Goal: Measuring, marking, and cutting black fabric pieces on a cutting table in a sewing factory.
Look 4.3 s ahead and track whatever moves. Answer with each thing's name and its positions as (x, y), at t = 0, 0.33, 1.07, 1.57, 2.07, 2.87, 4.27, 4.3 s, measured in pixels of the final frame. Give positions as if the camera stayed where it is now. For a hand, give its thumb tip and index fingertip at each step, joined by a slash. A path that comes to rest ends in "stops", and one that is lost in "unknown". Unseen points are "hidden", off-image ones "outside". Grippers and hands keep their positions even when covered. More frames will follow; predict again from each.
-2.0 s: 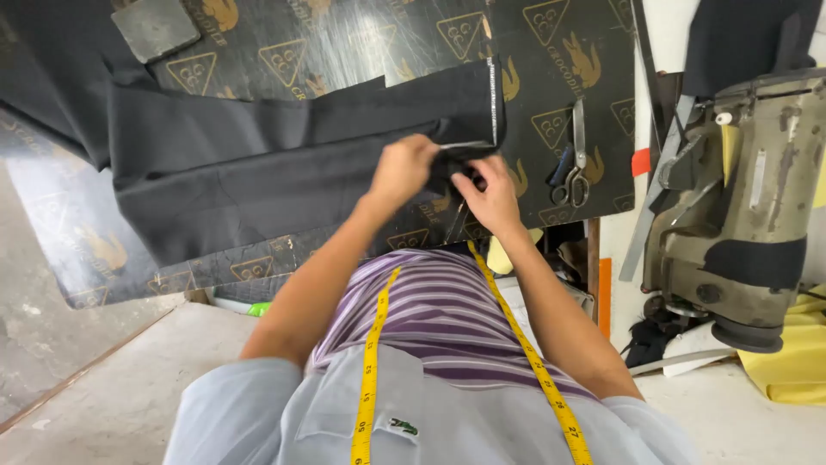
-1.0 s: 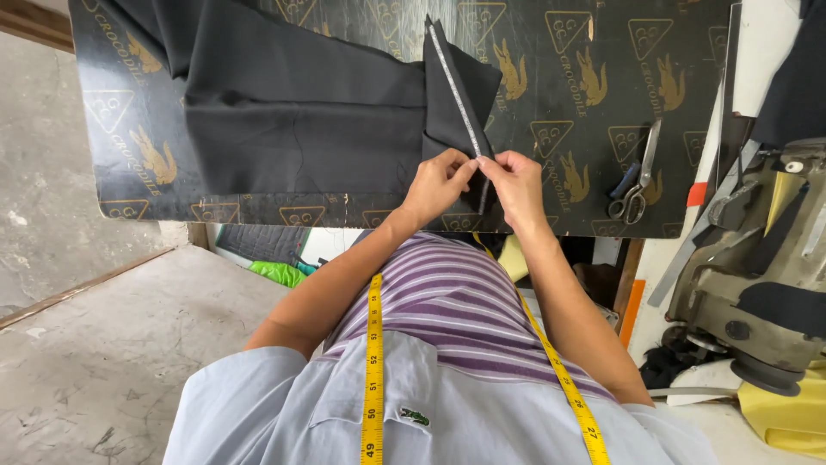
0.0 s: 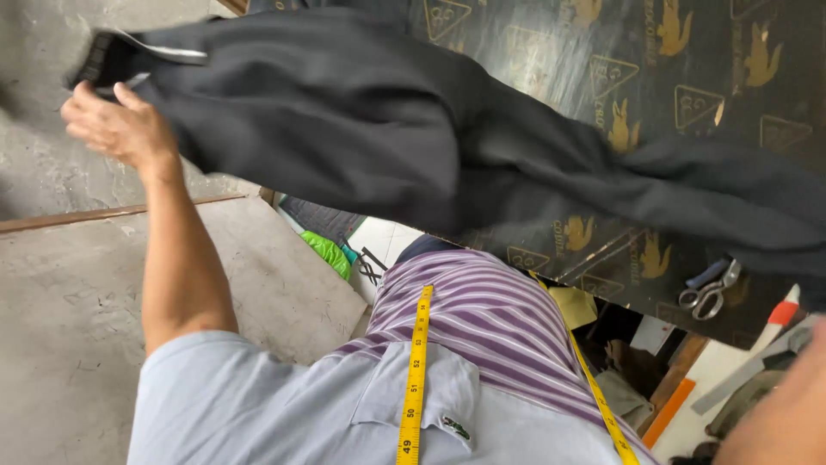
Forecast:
black fabric piece with white selvedge: (432, 149) (503, 156) (702, 155) (490, 146) (473, 137) (482, 152) (563, 170) (560, 171)
left hand: (130, 90)/(110, 86) (429, 172)/(416, 167) outside (308, 132)/(308, 128) (297, 136)/(298, 134) (307, 137)/(301, 142) (415, 126)/(406, 134) (414, 121)/(404, 128)

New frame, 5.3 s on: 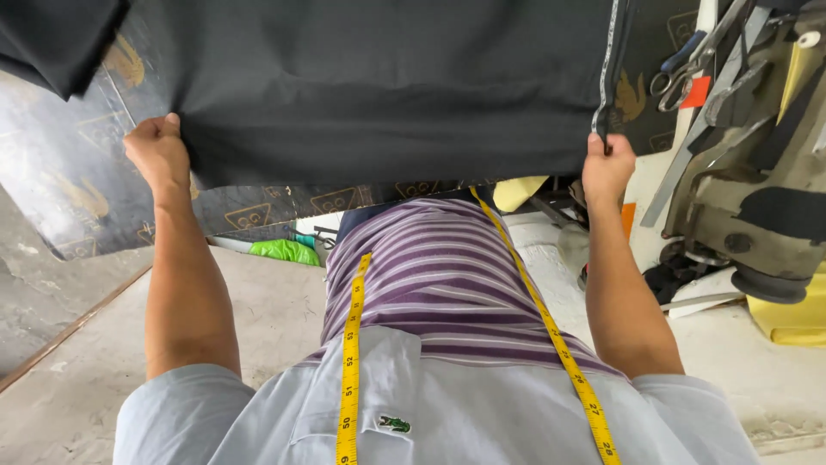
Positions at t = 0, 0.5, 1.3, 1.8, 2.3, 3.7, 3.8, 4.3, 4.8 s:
black fabric piece with white selvedge: (381, 78) (398, 56) (384, 112) (410, 90) (380, 100) (359, 41) (388, 59) stops
left hand: (171, 118)/(176, 128) (152, 58)/(164, 84) (158, 89)/(166, 120) (200, 151)/(193, 174) (198, 152)/(195, 163) (286, 90)/(244, 60) (289, 88)/(248, 58) (685, 13)/outside unknown
right hand: (595, 134)/(599, 143) (603, 63)/(611, 72) (604, 74)/(618, 74) (602, 98)/(614, 115) (604, 121)/(610, 132) (594, 68)/(619, 41) (628, 78)/(647, 56) (695, 113)/(704, 90) (698, 118)/(714, 97)

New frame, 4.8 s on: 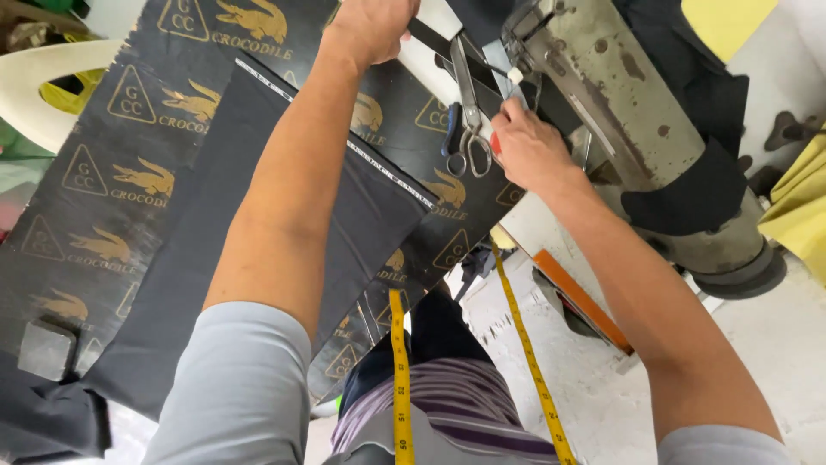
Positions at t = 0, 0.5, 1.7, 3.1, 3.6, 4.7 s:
steel ruler: (284, 49) (135, 59) (218, 411) (216, 364) (212, 395) (320, 330)
orange tailor's chalk: (497, 142) hidden hidden (458, 391) outside (408, 442)
right hand: (504, 160)/(503, 134) (524, 163)/(511, 139) unknown

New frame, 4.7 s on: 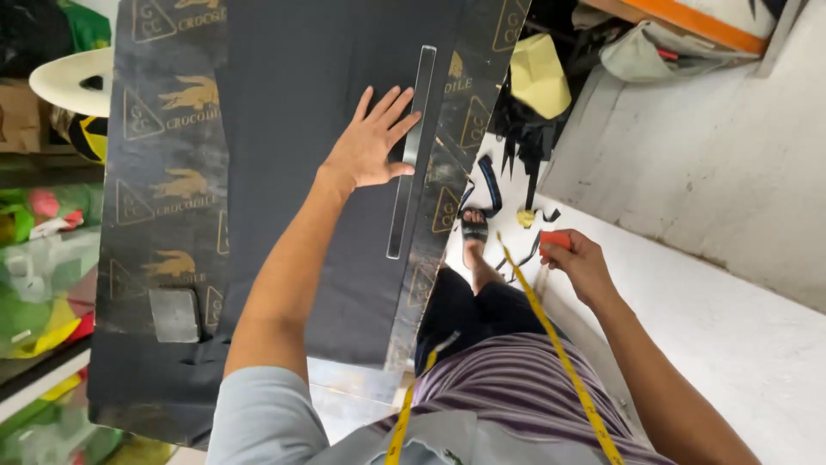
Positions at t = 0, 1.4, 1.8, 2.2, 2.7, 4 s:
steel ruler: (410, 152) hidden (436, 101) (435, 103) (440, 89) (430, 124)
orange tailor's chalk: (555, 244) (458, 141) (448, 120) (445, 125) outside (430, 247)
right hand: (546, 245)/(546, 241) (460, 145)/(455, 146) (449, 121)/(448, 131) (445, 126)/(447, 134) outside (436, 234)/(441, 246)

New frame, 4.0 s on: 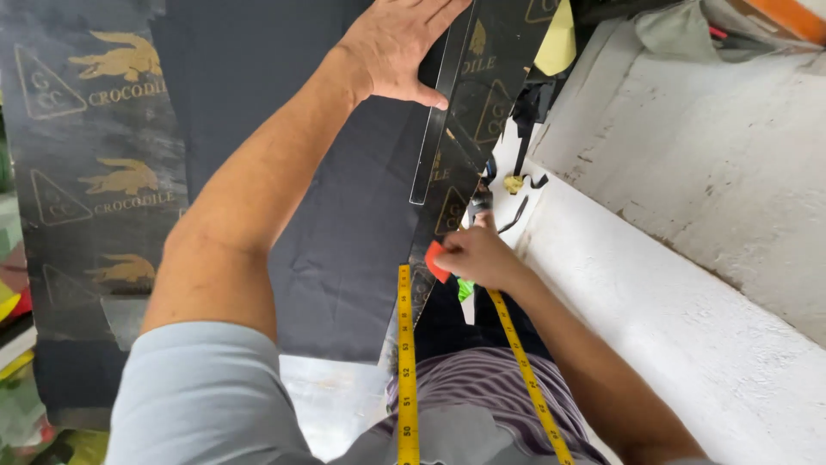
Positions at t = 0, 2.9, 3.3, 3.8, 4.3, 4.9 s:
steel ruler: (438, 103) (259, 164) stops
orange tailor's chalk: (438, 261) outside outside outside outside outside
yellow measuring tape: (407, 362) (322, 344) (320, 279) (396, 289) (374, 261) (382, 266)
left hand: (444, 106)/outside outside (309, 303)/(313, 298) (434, 91)/(432, 71) (451, 33)/(453, 44) (463, 0)/(454, 5)
right hand: (442, 243)/(447, 257) (413, 200)/(398, 191) (438, 142)/(422, 143) (454, 34)/(445, 36) outside outside

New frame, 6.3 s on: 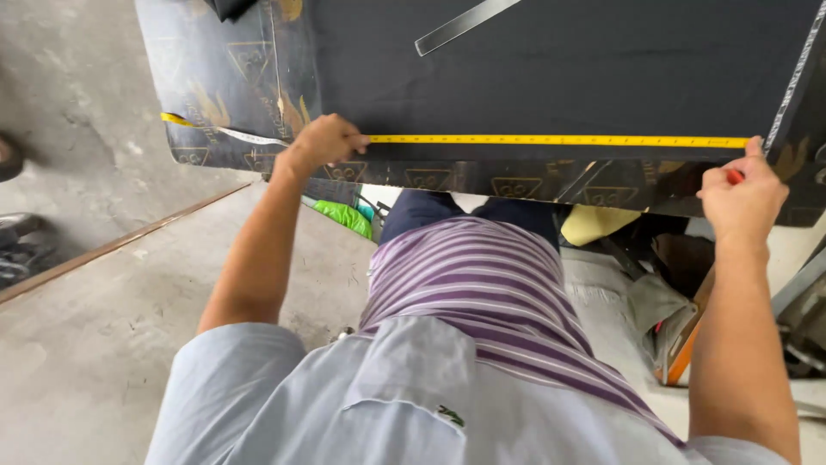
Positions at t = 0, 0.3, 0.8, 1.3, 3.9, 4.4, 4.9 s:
orange tailor's chalk: (733, 174) (723, 168) (573, 156) (488, 147) hidden outside (788, 240)
yellow measuring tape: (465, 139) (433, 142) (401, 142) (400, 139) (441, 440) (774, 311) (712, 305)
left hand: (372, 139)/(366, 153) (353, 140)/(340, 159) (354, 138)/(341, 155) (357, 137)/(342, 154) outside/(165, 204) (665, 240)/(653, 248) (710, 184)/(701, 175)
right hand: (724, 176)/(716, 181) (709, 168)/(701, 174) (561, 153)/(571, 137) (482, 149)/(484, 154) outside outside (818, 182)/(761, 208)

